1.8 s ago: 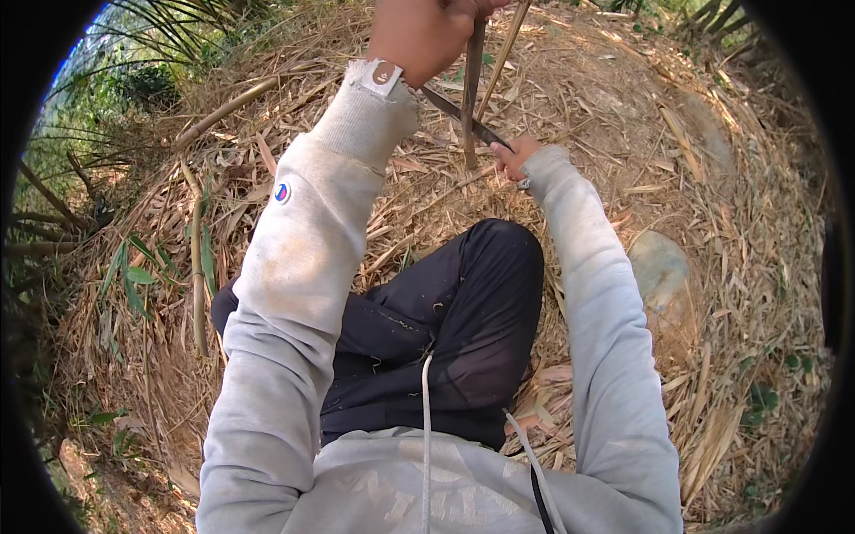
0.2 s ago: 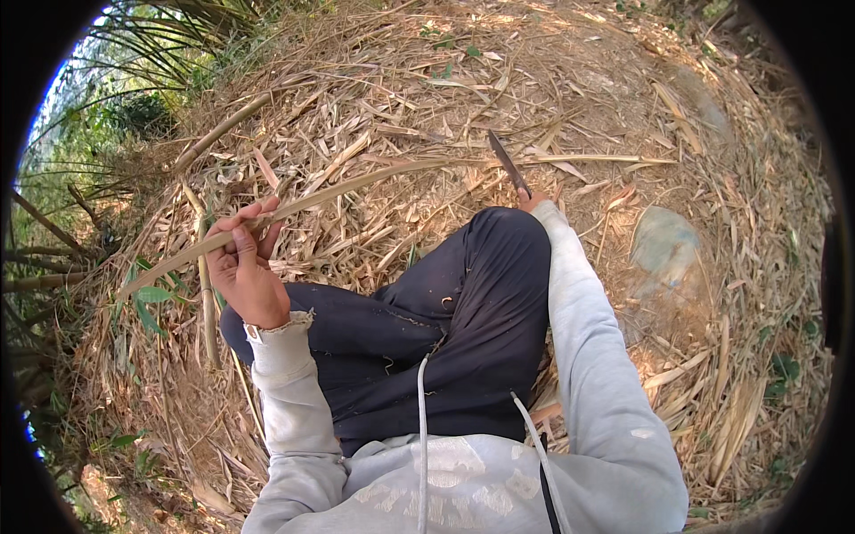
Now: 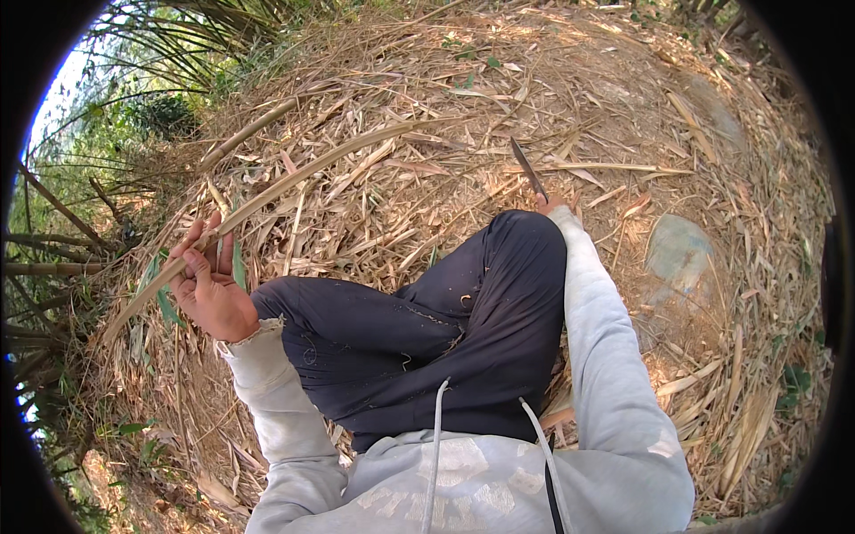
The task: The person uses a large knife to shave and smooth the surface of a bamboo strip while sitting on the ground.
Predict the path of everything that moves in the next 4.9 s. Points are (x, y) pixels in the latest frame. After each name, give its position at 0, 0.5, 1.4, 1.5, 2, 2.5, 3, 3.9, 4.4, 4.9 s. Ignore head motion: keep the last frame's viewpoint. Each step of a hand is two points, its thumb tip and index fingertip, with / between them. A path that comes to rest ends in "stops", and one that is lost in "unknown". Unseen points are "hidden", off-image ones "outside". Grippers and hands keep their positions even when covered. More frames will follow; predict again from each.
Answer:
large knife with wooden handle: (530, 174) (566, 110) (541, 212) (540, 218) (453, 228) (352, 272) (359, 301) (345, 302) (413, 241) (455, 229)
long bamboo strip: (274, 191) (330, 183) (367, 303) (369, 313) (372, 308) (359, 321) (357, 343) (340, 338) (395, 336) (409, 372)
left hand: (185, 250)/(191, 235) (224, 307)/(228, 288) (268, 395)/(272, 379) (276, 403)/(285, 385) (348, 361)/(369, 360) (349, 355)/(359, 382) (346, 385)/(356, 412) (333, 357)/(354, 374) (385, 354)/(396, 358) (281, 383)/(268, 386)
right hand: (537, 195)/(550, 206) (546, 145)/(552, 171) (466, 228)/(485, 235) (468, 229)/(487, 236) (392, 277)/(408, 278) (411, 308)/(405, 274) (419, 296)/(417, 281) (409, 325)/(405, 308) (400, 297)/(413, 306) (439, 277)/(452, 289)

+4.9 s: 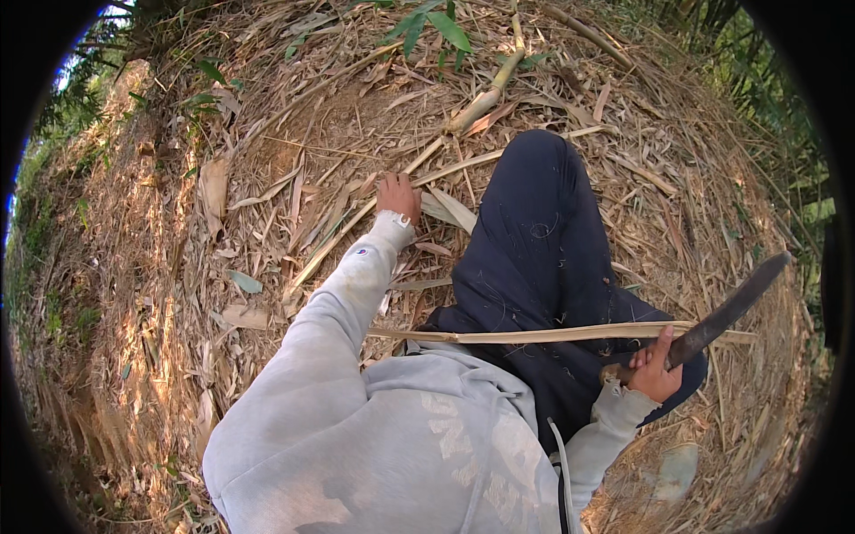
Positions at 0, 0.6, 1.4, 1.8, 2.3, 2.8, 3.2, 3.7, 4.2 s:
large knife with wooden handle: (711, 324) (704, 316) (700, 317) (695, 324) (682, 303) (684, 301) (715, 293) (761, 322) (697, 353)
long bamboo strip: (561, 334) (574, 327) (587, 327) (598, 332) (591, 318) (597, 313) (626, 290) (667, 310) (641, 258)
flat bamboo strip: (461, 164) (458, 159) (513, 145) (521, 141) (530, 140) (529, 117) (590, 132) stops
narrow bamboo strip: (361, 214) (361, 214) hidden hidden (534, 142) (538, 129) (597, 142) stops
left hand: (417, 191)/(404, 179) (427, 187)/(430, 169) (500, 153)/(494, 144) (502, 158)/(495, 155) (527, 146)/(520, 137) (528, 129)/(523, 120) (584, 255)/(587, 238) (589, 311)/(574, 335) (601, 278)/(587, 281)
right hand: (670, 326)/(660, 338) (659, 325)/(650, 334) (655, 325)/(644, 335) (648, 335)/(637, 347) (640, 316)/(632, 331) (640, 314)/(632, 326) (680, 293)/(668, 309) (732, 319)/(718, 319) (675, 400)/(708, 394)

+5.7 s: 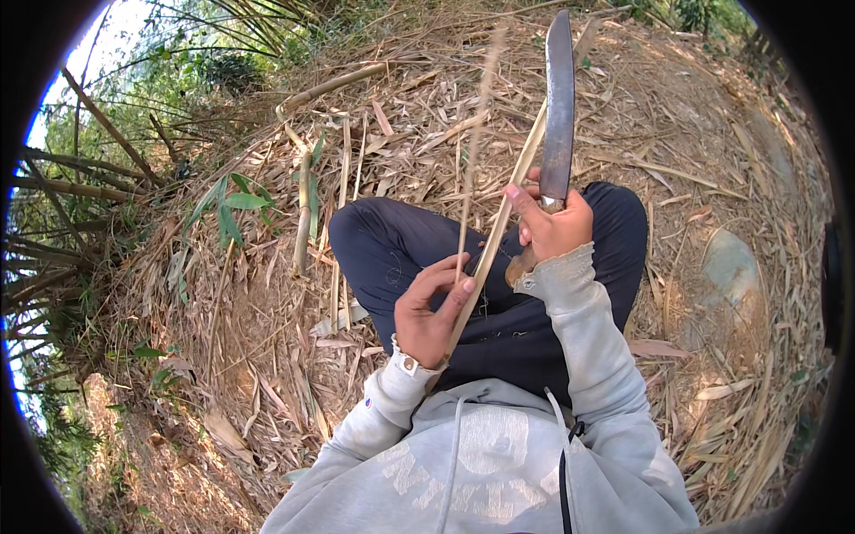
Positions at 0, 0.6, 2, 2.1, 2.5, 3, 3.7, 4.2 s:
large knife with wooden handle: (556, 154) (609, 180) (590, 148) (573, 138) (477, 190) (476, 252) (476, 258) (492, 177)
long bamboo strip: (490, 250) (453, 241) (249, 53) (340, 59) (488, 232) (493, 259) (502, 258) (493, 255)
left hand: (465, 280)/(467, 265) (281, 254)/(296, 230) (234, 30)/(282, 30) (328, 47)/(381, 68) (480, 226)/(502, 254) (490, 256)/(496, 293) (501, 265)/(496, 305) (484, 268)/(474, 306)
right hand: (511, 185)/(525, 178) (567, 164)/(579, 176) (563, 225)/(562, 208) (566, 218)/(573, 191) (541, 242)/(537, 199) (523, 257)/(551, 241) (554, 228)/(558, 236) (573, 191)/(581, 208)

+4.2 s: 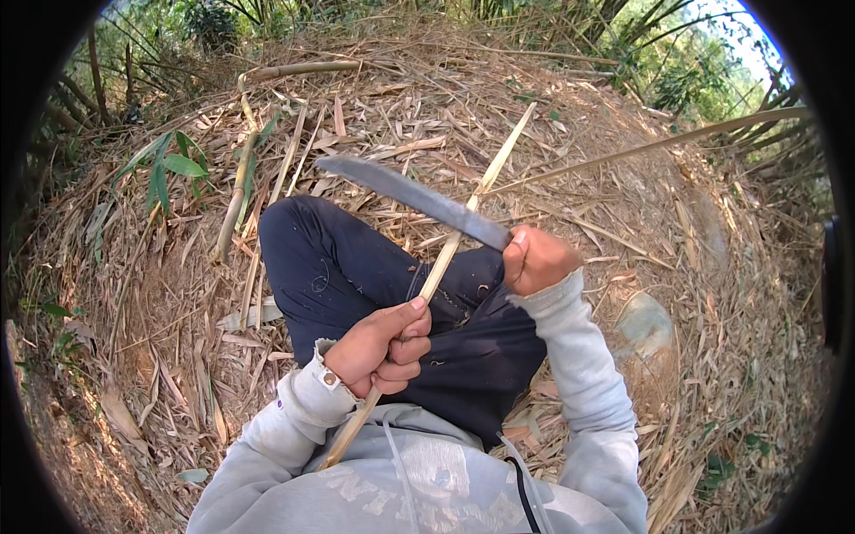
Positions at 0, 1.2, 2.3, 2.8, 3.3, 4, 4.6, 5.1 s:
large knife with wooden handle: (441, 208) (437, 197) (513, 146) (475, 169) (432, 202) (455, 188) (468, 181) (451, 213)
long bamboo strip: (430, 287) (411, 299) (409, 293) (433, 305) (426, 295) (431, 297) (428, 300) (426, 306)
left hand: (418, 298)/(404, 335) (411, 302)/(407, 331) (395, 322)/(404, 351) (412, 339)/(414, 369) (401, 322)/(397, 358) (402, 340)/(393, 374) (398, 352)/(394, 383) (390, 360)/(388, 392)
right hand: (518, 238)/(520, 254) (509, 216)/(511, 228) (559, 195)/(548, 215) (530, 229)/(517, 244) (516, 233)/(508, 250) (529, 228)/(524, 247) (545, 222)/(539, 239) (536, 227)/(529, 239)

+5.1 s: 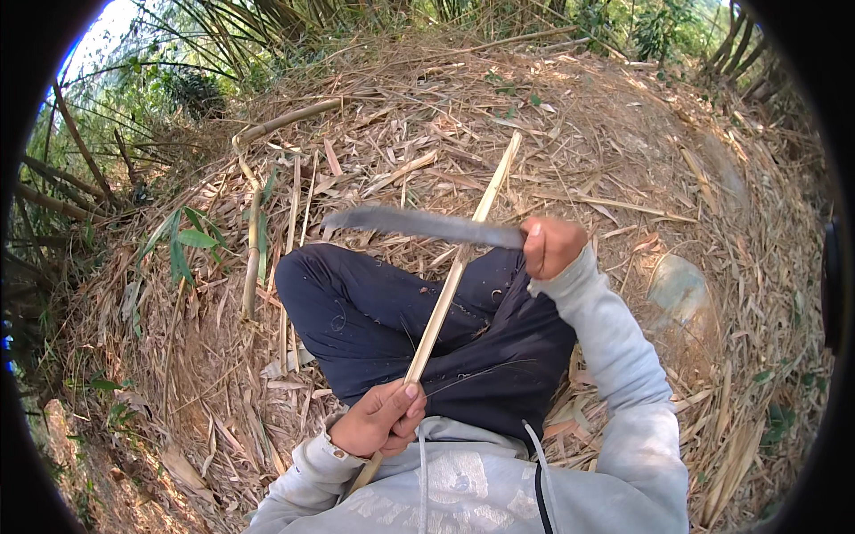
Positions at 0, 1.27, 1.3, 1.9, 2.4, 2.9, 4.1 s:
large knife with wooden handle: (448, 228) (553, 149) (554, 148) (521, 241) (599, 273) (539, 189) (426, 254)
long bamboo strip: (436, 323) (438, 312) (438, 312) (369, 283) (305, 292) (372, 272) (429, 303)
thin bamboo sliver: hidden hidden hidden (457, 268) (485, 269) hidden hidden
left hand: (409, 380)/(411, 410) (416, 372)/(414, 391) (415, 371)/(414, 391) (365, 307)/(374, 330) (301, 277)/(315, 291) (367, 278)/(391, 283) (413, 360)/(411, 390)
right hand: (532, 223)/(531, 236) (512, 177)/(527, 172) (513, 178)/(527, 172) (463, 271)/(482, 264) (549, 281)/(568, 272) (541, 252)/(540, 236) (461, 311)/(511, 305)

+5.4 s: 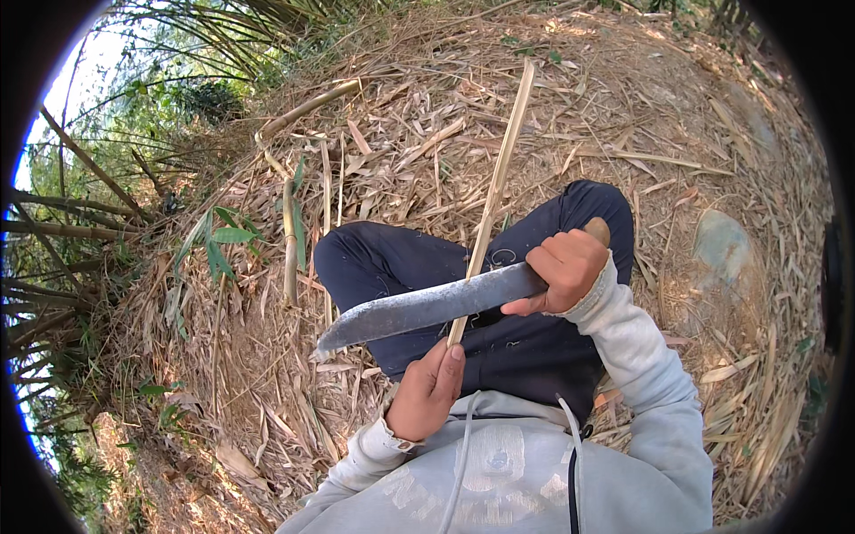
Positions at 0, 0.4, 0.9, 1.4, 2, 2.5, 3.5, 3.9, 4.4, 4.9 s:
large knife with wooden handle: (461, 298) (460, 293) (548, 136) (465, 187) (550, 220) (589, 194) (441, 277) (440, 289) (470, 283) (515, 208)
long bamboo strip: (472, 278) (476, 277) (447, 299) (179, 199) (340, 320) (439, 318) (464, 262) (466, 268) (481, 268) (464, 292)
left hand: (458, 347)/(459, 373) (451, 358)/(450, 386) (421, 391)/(419, 417) (164, 191)/(202, 191) (340, 320)/(362, 297) (421, 336)/(398, 323) (453, 309)/(456, 317) (457, 313)/(459, 320) (460, 328)/(462, 347) (449, 348)/(454, 372)
right hand: (501, 305)/(555, 272) (504, 298)/(556, 277) (574, 167)/(597, 194) (465, 265)/(481, 276) (512, 236)/(522, 252) (544, 211)/(560, 221) (474, 302)/(512, 283) (479, 311)/(528, 284) (517, 299)/(570, 271) (550, 238)/(591, 240)

